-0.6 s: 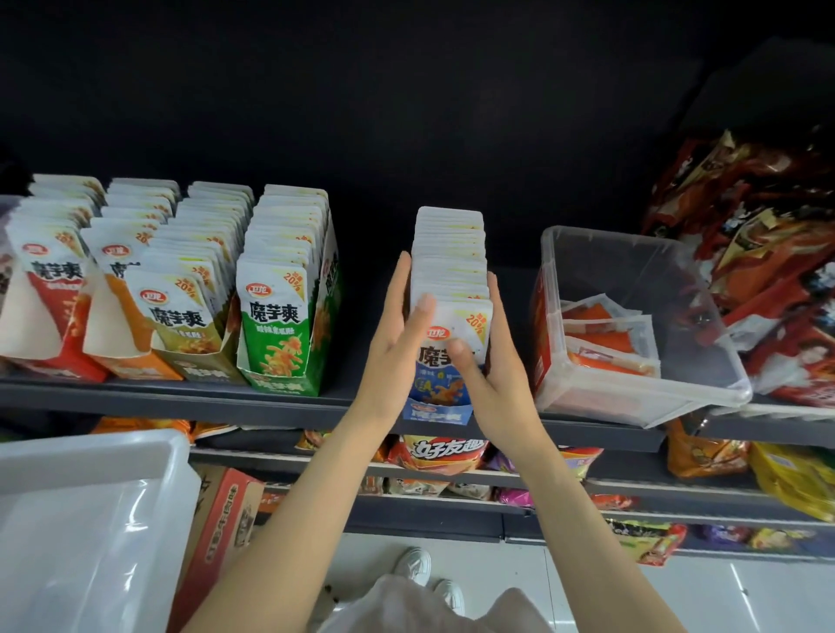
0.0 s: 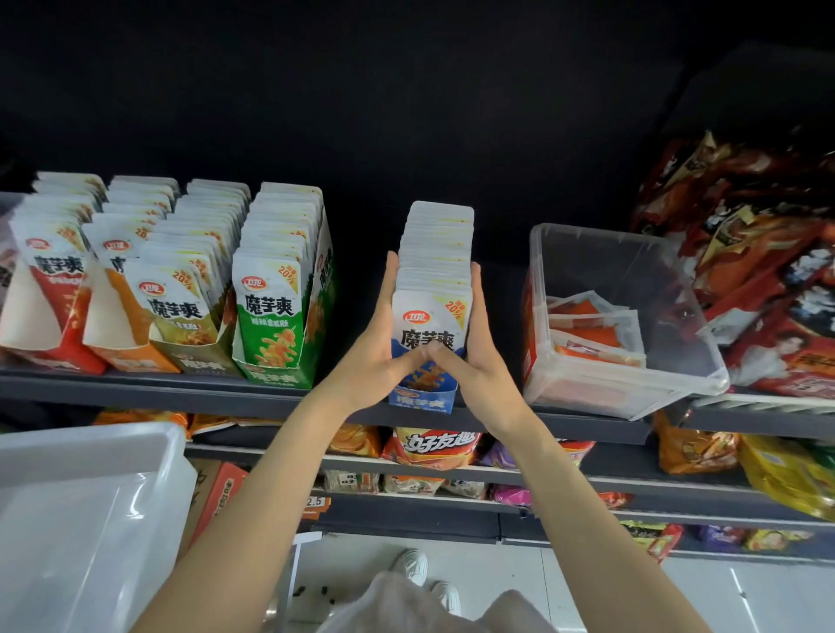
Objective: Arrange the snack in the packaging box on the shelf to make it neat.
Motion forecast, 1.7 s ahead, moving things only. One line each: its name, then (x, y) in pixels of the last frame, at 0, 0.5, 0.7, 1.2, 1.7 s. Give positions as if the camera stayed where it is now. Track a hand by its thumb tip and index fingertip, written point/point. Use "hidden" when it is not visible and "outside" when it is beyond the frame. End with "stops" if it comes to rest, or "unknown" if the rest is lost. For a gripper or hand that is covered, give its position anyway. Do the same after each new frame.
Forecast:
blue display box of konjac snack packets: (431, 309) (433, 308) (433, 308) (425, 306) (364, 298)
left hand: (444, 345)/(395, 255) (414, 263)/(402, 229) (415, 272)/(403, 232) (402, 404)/(387, 342) (349, 387)/(329, 335)
right hand: (424, 342)/(467, 269) (459, 259)/(484, 228) (464, 256)/(477, 230) (419, 392)/(454, 305) (367, 376)/(394, 292)

